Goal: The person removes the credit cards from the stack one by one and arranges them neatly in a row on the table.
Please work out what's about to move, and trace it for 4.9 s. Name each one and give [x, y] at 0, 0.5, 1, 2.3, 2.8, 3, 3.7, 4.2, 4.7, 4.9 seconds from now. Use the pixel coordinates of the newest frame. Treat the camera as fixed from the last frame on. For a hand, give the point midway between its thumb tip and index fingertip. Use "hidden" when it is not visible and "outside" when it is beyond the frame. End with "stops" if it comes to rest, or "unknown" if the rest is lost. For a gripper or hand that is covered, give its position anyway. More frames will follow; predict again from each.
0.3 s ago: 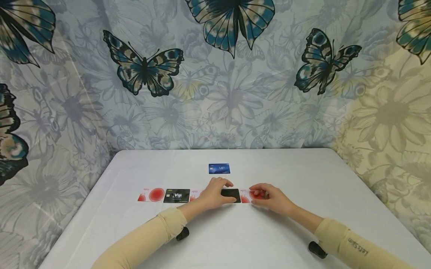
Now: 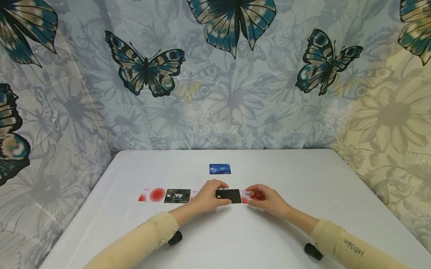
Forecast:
left hand: [236, 195] [227, 196] [220, 190] [217, 171] stops
right hand: [254, 198] [242, 199] [234, 193] [235, 170] stops

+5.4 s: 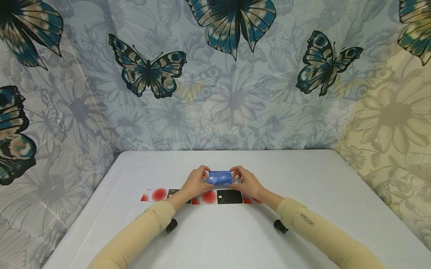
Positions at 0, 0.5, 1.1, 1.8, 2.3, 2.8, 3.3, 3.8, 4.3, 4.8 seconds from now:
blue VIP card: [220, 178] [223, 187] [225, 195] [228, 199] [231, 201] [239, 200] [255, 198] [268, 197] [278, 195] [281, 196]
left hand: [218, 179] [219, 188] [221, 197] [223, 202] [226, 204] [235, 203] [250, 201] [265, 198] [275, 197] [278, 198]
right hand: [236, 179] [239, 188] [241, 196] [244, 201] [247, 203] [256, 203] [270, 201] [284, 198] [294, 196] [298, 197]

